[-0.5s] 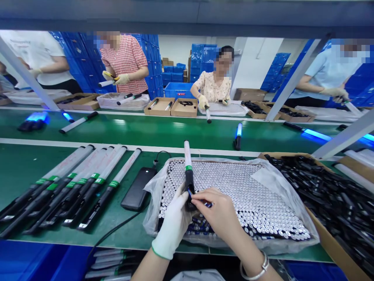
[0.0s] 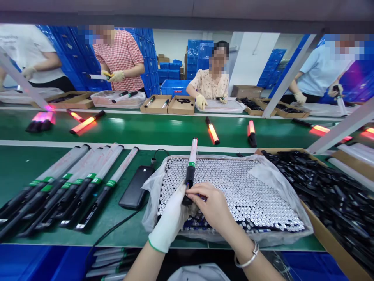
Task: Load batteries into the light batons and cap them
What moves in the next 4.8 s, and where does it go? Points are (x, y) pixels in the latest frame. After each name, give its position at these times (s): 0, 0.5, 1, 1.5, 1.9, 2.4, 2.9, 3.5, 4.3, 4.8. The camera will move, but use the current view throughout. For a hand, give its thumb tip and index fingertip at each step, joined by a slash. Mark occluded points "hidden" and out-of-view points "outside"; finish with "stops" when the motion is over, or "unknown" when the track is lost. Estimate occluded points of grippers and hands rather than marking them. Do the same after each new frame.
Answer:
light baton with green band: (188, 168) (190, 167) (198, 163) (204, 168) (195, 169) (186, 171) (183, 173) (186, 173) stops
right hand: (190, 195)/(184, 194) (192, 192)/(187, 191) (198, 180)/(201, 167) (197, 183)/(196, 174) (209, 181)/(211, 163) (202, 209)/(200, 216) (195, 206)/(187, 205) (207, 195)/(203, 195) (205, 207)/(206, 210) (208, 206)/(203, 204)

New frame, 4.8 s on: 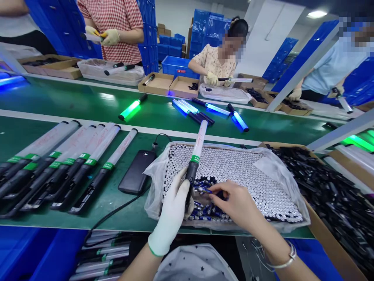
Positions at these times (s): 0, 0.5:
blue battery: (206, 192) (194, 187)
right hand: (213, 195)/(208, 192) (198, 192)/(197, 186)

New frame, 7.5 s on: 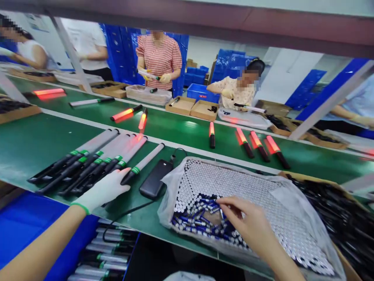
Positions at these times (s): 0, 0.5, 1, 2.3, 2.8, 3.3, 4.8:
light baton with green band: (134, 172) (170, 161) (205, 170) hidden (208, 181) (203, 176) (251, 186)
blue battery: hidden (214, 204) (205, 212) hidden hidden hidden hidden
left hand: (127, 186)/(128, 171) (171, 188)/(163, 166) (198, 191)/(197, 176) unknown
right hand: (225, 209)/(219, 207) (217, 209)/(213, 205) (208, 223)/(205, 219) unknown

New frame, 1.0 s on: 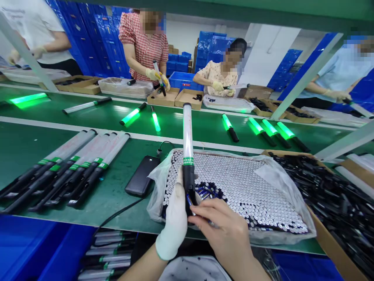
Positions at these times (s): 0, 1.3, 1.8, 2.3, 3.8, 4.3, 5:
light baton with green band: (188, 161) hidden (193, 171) (188, 167) (232, 170) (222, 162) (231, 157)

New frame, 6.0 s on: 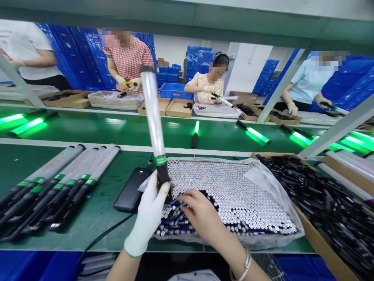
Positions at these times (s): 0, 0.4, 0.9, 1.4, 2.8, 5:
light baton with green band: (158, 148) (162, 168) (173, 169) (184, 170) (181, 172) (190, 175)
blue battery: hidden hidden (199, 226) (199, 222) (179, 202) hidden
left hand: (168, 181)/(165, 167) (158, 186)/(169, 185) unknown
right hand: (184, 206)/(177, 200) (182, 202)/(183, 194) (187, 214)/(177, 207) (186, 217)/(179, 225) (177, 198)/(183, 197) (193, 210)/(184, 197)

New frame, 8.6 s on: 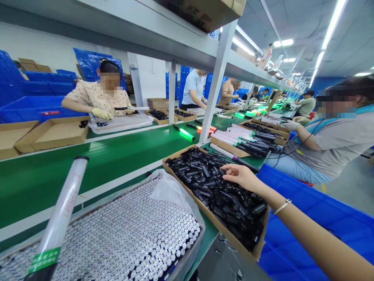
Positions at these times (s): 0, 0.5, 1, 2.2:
light baton with green band: hidden (35, 277) outside outside
right hand: (222, 176)/(221, 170) outside unknown

